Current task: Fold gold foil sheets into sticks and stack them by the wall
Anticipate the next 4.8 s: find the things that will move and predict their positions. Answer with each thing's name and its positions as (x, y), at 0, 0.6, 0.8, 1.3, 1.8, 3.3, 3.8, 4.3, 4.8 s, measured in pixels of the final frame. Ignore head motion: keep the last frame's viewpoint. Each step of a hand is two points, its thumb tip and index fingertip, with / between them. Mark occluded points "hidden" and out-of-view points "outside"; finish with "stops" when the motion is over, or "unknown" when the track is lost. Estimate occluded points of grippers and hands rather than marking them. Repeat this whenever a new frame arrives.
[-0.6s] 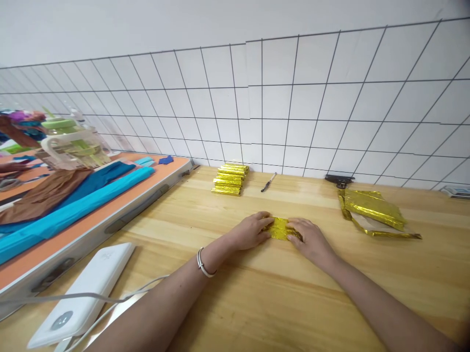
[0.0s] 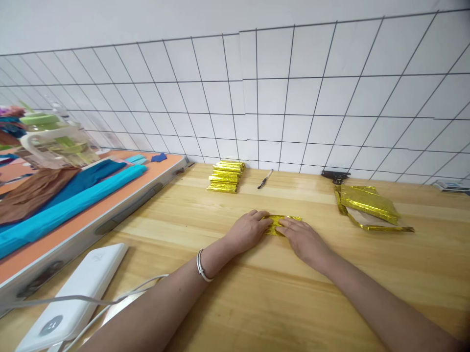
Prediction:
gold foil sheet with tan backing: (279, 225) (279, 225) (280, 225) (280, 224) (280, 226) (275, 236) (274, 231) (275, 232) (279, 243)
left hand: (268, 227)/(275, 222) (267, 226)/(274, 219) (266, 226)/(273, 216) (266, 227)/(270, 211) (265, 227)/(267, 212) (252, 236)/(252, 241) (254, 235)/(249, 238) (261, 250)/(271, 245) (268, 250)/(265, 242)
right hand: (292, 236)/(277, 229) (292, 230)/(286, 217) (292, 230)/(287, 215) (292, 229)/(290, 210) (292, 229)/(290, 216) (298, 244)/(297, 250) (292, 236)/(298, 239) (297, 237)/(290, 225) (306, 286)/(310, 292)

